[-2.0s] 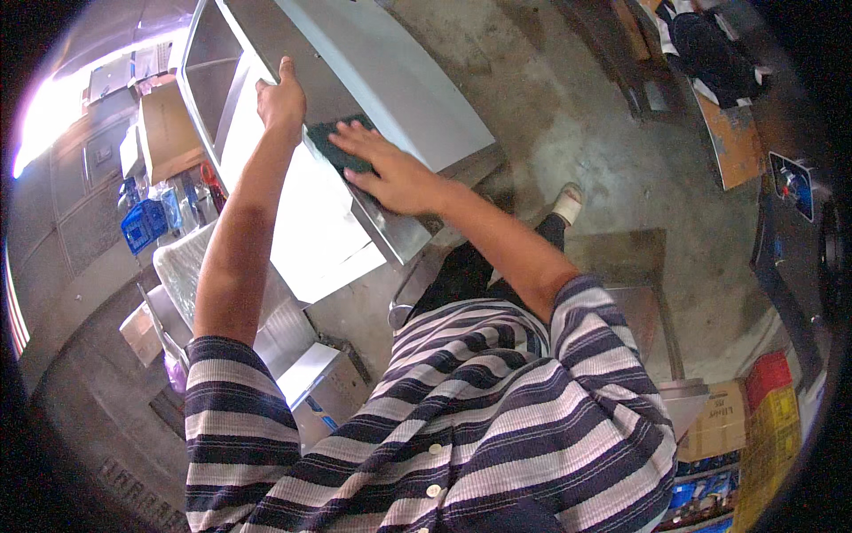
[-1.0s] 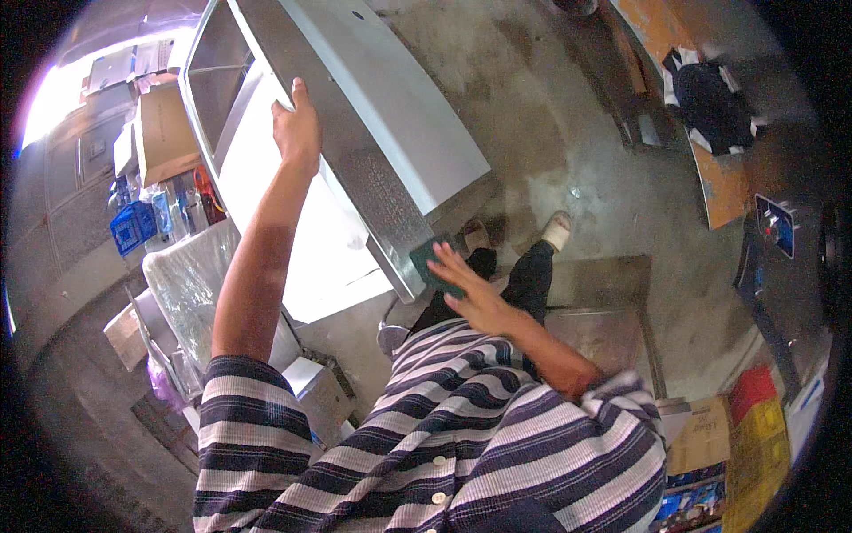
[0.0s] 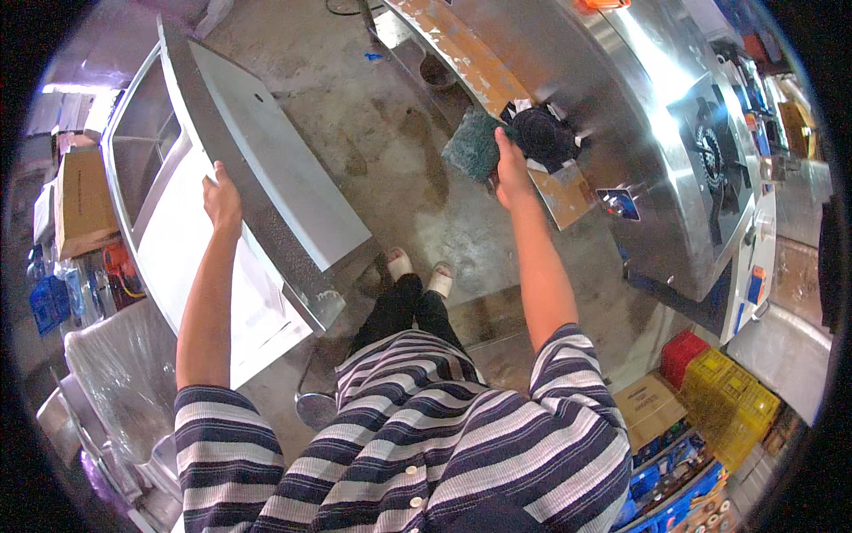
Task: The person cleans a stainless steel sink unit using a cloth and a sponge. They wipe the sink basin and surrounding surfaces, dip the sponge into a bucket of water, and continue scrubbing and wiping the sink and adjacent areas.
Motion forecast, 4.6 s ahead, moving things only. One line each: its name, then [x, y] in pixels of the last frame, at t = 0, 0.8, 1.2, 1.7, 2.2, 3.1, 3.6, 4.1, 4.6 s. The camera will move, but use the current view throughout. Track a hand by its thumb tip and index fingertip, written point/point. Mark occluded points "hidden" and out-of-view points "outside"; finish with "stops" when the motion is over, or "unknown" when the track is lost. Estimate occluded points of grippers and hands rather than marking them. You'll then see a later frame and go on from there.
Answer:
black and white striped cloth: [543, 136] [543, 136] [539, 128] [515, 139] [298, 272] [311, 287] [321, 309] [324, 305] [313, 307]
left hand: [217, 164]/[206, 180] [221, 178]/[209, 194] [224, 170]/[210, 189] [224, 164]/[212, 185] [212, 173]/[208, 189] [200, 185]/[214, 189] [200, 175]/[214, 175] [205, 163]/[214, 169] [219, 175]/[224, 174]
right hand: [500, 129]/[484, 133] [422, 146]/[426, 146] [535, 138]/[550, 137] [531, 138]/[541, 138] [301, 278]/[306, 252] [314, 319]/[296, 287] [327, 331]/[314, 302] [334, 314]/[328, 288] [313, 327]/[322, 297]

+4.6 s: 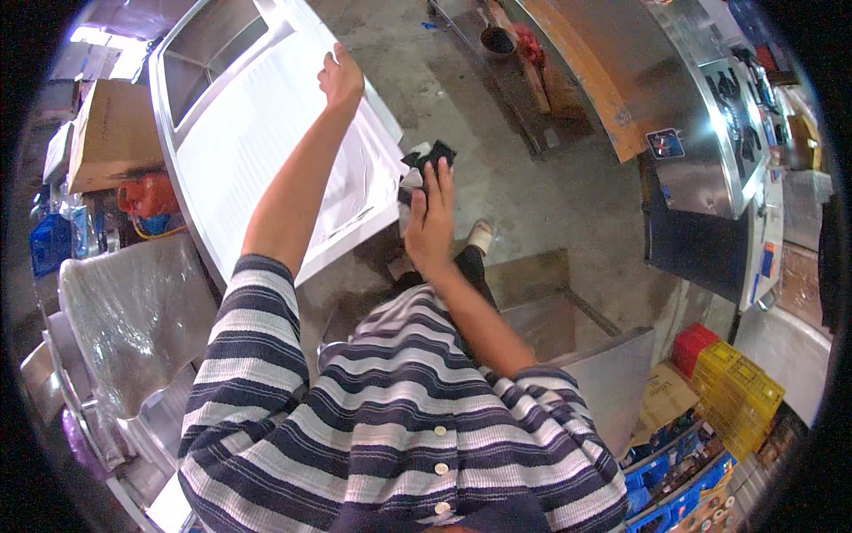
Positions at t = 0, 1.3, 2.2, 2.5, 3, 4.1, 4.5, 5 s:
black and white striped cloth: [423, 173] [360, 224] [574, 170] [571, 111] [587, 86] hidden hidden hidden
left hand: [337, 47]/[327, 59] [358, 241]/[394, 242] [597, 182]/[577, 187] [581, 107]/[574, 124] [581, 50]/[572, 62] [731, 311]/[720, 298] [746, 361]/[740, 352] [747, 364]/[741, 353]
right hand: [420, 194]/[433, 168] [408, 282]/[377, 241] [593, 177]/[577, 175] [634, 136]/[595, 121] [638, 227]/[621, 220] [669, 380]/[663, 374] [677, 392]/[665, 384] [714, 395]/[712, 382]

